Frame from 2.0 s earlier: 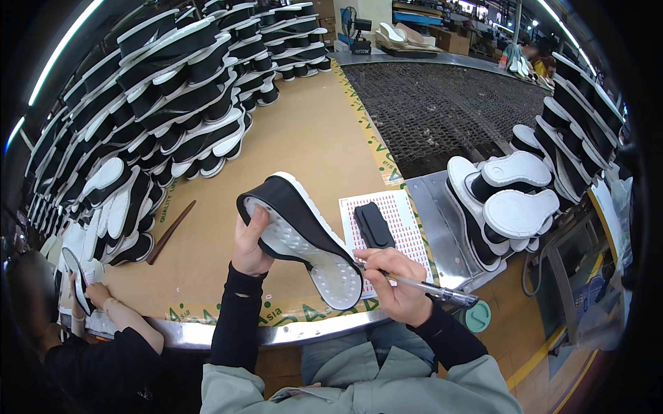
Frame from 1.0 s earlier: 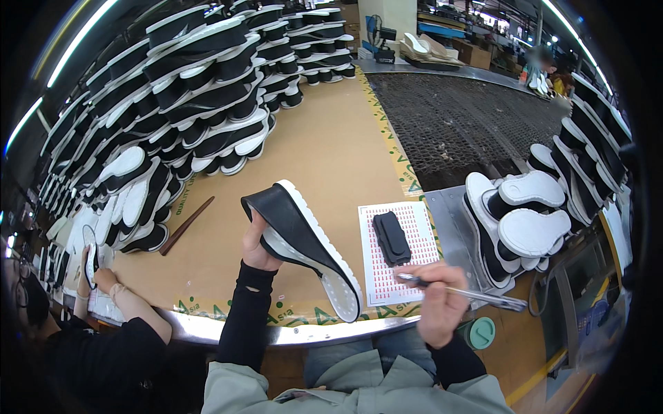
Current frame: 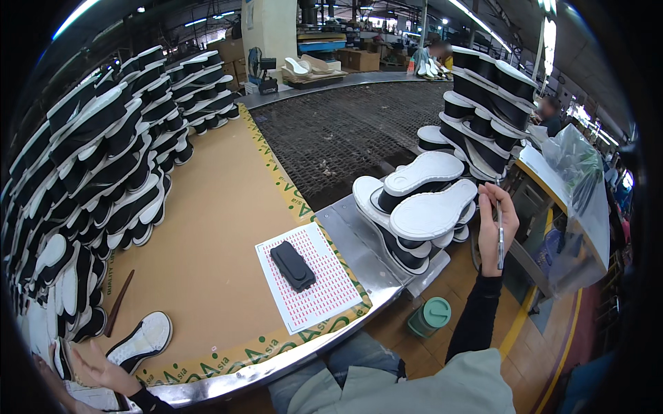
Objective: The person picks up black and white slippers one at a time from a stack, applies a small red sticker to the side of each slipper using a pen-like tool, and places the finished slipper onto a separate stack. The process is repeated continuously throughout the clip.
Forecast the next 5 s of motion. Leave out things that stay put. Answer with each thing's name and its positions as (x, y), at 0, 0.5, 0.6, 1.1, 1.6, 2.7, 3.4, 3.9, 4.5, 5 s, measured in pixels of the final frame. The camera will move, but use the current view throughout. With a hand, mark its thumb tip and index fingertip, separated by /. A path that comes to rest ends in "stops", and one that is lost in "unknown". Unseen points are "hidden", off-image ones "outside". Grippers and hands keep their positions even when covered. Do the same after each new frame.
clear ballpoint pen: (499, 230) (461, 243) (465, 243) (526, 234) (347, 278) (327, 313) (304, 307) (305, 306) (346, 322) (359, 332)
black and white wedge slipper sole: (433, 212) (428, 212) (431, 213) (488, 163) (264, 284) (254, 327) (251, 328) (251, 328) (253, 328) (257, 327)
left hand: (90, 341)/(74, 342) (219, 268)/(209, 253) (231, 274)/(222, 260) (236, 276)/(226, 261) (245, 307)/(217, 254) (242, 321)/(226, 301) stops
right hand: (483, 197)/(485, 187) (446, 239)/(445, 217) (451, 233)/(448, 218) (518, 174)/(526, 164) (288, 261)/(286, 246) (287, 311)/(279, 293) (258, 322)/(255, 312) (267, 326)/(265, 319) (299, 336)/(298, 329) (314, 340)/(313, 332)

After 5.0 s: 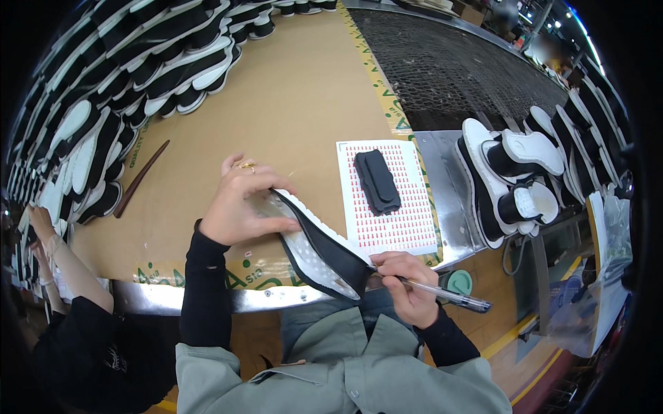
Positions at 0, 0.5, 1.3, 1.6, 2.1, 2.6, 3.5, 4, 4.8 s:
clear ballpoint pen: (430, 289) (428, 288) (534, 251) (533, 207) (487, 219) (451, 232) (415, 254) (416, 248) (459, 267)
black and white wedge slipper sole: (316, 243) (284, 216) (325, 204) (330, 196) (321, 191) (312, 193) (293, 191) (293, 190) (279, 194)
left hand: (297, 233)/(290, 197) (352, 294)/(362, 241) (375, 249)/(351, 151) (385, 221)/(349, 135) (330, 184)/(321, 132) (304, 168)/(307, 132) (265, 160)/(279, 127) (261, 161)/(277, 126) (214, 166)/(253, 129)
right hand: (376, 279)/(379, 270) (381, 269)/(381, 259) (439, 206)/(439, 184) (423, 173)/(428, 155) (396, 164)/(397, 149) (365, 183)/(372, 165) (346, 215)/(352, 199) (343, 224)/(350, 212) (402, 256)/(401, 248)

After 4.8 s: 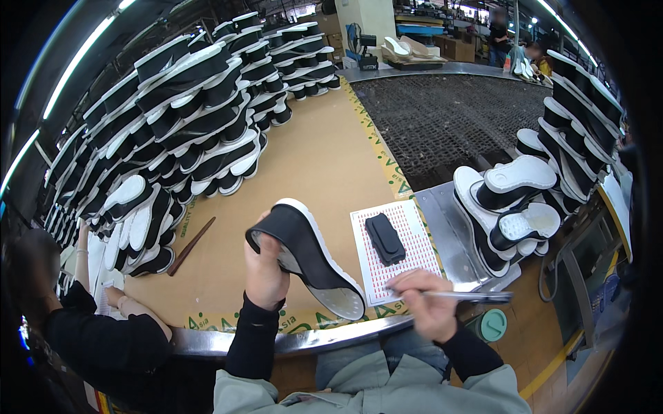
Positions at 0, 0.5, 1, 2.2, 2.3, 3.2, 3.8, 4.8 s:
clear ballpoint pen: (451, 295) (558, 265) (537, 266) (400, 295) (394, 293) (371, 246) (369, 262) (373, 251)
black and white wedge slipper sole: (306, 257) (226, 258) (206, 275) stops
black and white wedge slipper sole: (526, 225) (526, 225) (530, 226) (329, 235) (322, 243) (333, 286) stops
left hand: (257, 236)/(282, 211) (170, 220)/(194, 215) (195, 225)/(199, 234) (335, 256)/(336, 228) (316, 250)/(310, 219) (325, 285)/(312, 247) stops
right hand: (400, 293)/(399, 287) (553, 232)/(553, 218) (518, 249)/(526, 230) (361, 310)/(375, 248) (360, 306)/(369, 253) (331, 252)/(330, 247) (329, 268)/(331, 263) (336, 275)/(345, 271)

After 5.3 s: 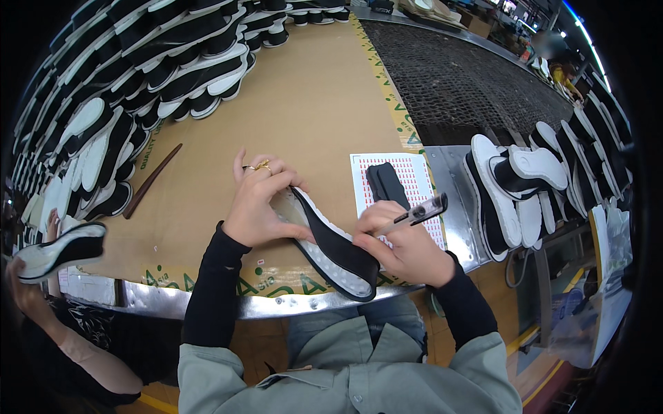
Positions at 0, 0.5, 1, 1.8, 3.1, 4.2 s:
clear ballpoint pen: (402, 220) (369, 198) (402, 230) (435, 273) (508, 294) (439, 278)
black and white wedge slipper sole: (326, 243) (330, 242) (328, 241) (336, 243) (449, 268) (575, 281)
left hand: (311, 240)/(299, 193) (311, 238)/(300, 193) (311, 240)/(300, 193) (311, 240)/(297, 192) (373, 291)/(386, 198) (246, 166)/(291, 137)
right hand: (353, 242)/(359, 238) (336, 234)/(347, 229) (349, 245)/(356, 238) (381, 267)/(388, 262) (463, 280)/(446, 246) (384, 258)/(387, 238)

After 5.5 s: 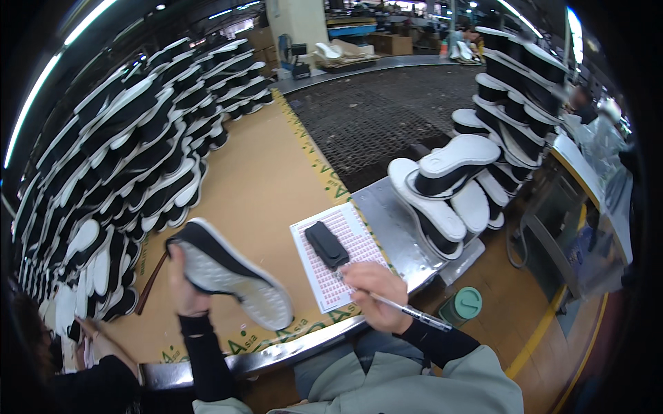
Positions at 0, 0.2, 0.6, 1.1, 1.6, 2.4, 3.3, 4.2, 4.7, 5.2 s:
clear ballpoint pen: (396, 305) (435, 236) (435, 164) (458, 158) (349, 299) (341, 260) (369, 302) (395, 331) (408, 318) (413, 304)
black and white wedge slipper sole: (228, 271) (182, 291) (159, 318) (138, 320) (138, 320) (138, 320) hidden hidden hidden hidden
black and white wedge slipper sole: (457, 159) (457, 159) (458, 162) (443, 151) (308, 293) (293, 300) (290, 300) (277, 286) (305, 291) (299, 291)
left hand: (170, 249)/(188, 233) (160, 261)/(164, 248) (166, 302)/(165, 288) (202, 260)/(197, 242) (290, 269)/(284, 225) (285, 300)/(276, 272) (290, 301)/(277, 273) (327, 337)/(336, 302) (336, 321)/(333, 270) (333, 317)/(312, 252)
right hand: (352, 285)/(350, 274) (420, 208)/(415, 194) (435, 184)/(427, 151) (453, 166)/(446, 136) (341, 305)/(315, 298) (305, 265)/(299, 262) (323, 305)/(319, 296) (359, 320)/(356, 313) (364, 300)/(360, 291) (349, 291)/(349, 279)

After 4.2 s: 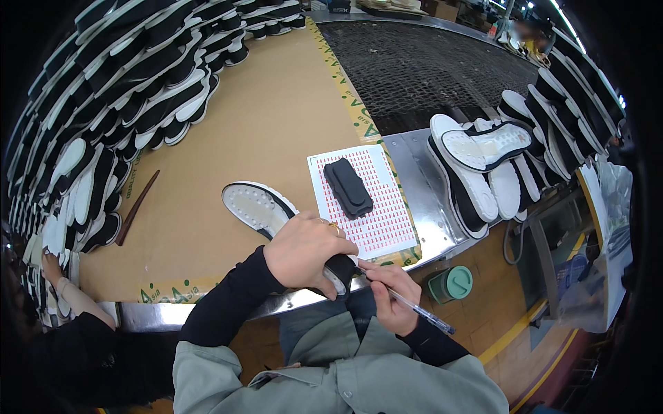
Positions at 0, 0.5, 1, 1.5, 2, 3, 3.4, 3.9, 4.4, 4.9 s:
clear ballpoint pen: (406, 302) (435, 297) (466, 291) (507, 266) (508, 284) (451, 294) (423, 282) (406, 288) (394, 279) (397, 272)
black and white wedge slipper sole: (285, 226) (328, 242) (333, 247) (325, 234) (322, 236) (297, 238) (285, 230) (269, 232) (263, 221) (260, 217)
left hand: (329, 294)/(347, 256) (351, 282)/(361, 221) (358, 281)/(351, 196) (361, 269)/(338, 178) (358, 270)/(324, 172) (333, 256)/(289, 172) (319, 255)/(273, 171) (276, 255)/(250, 174) (225, 226)/(232, 169) (212, 218)/(226, 165)
right hand: (370, 282)/(369, 273) (392, 265)/(390, 253) (397, 258)/(402, 243) (413, 224)/(402, 216) (395, 235)/(397, 214) (378, 274)/(371, 225) (351, 257)/(351, 219) (344, 272)/(333, 228) (331, 261)/(331, 246) (326, 261)/(331, 246)

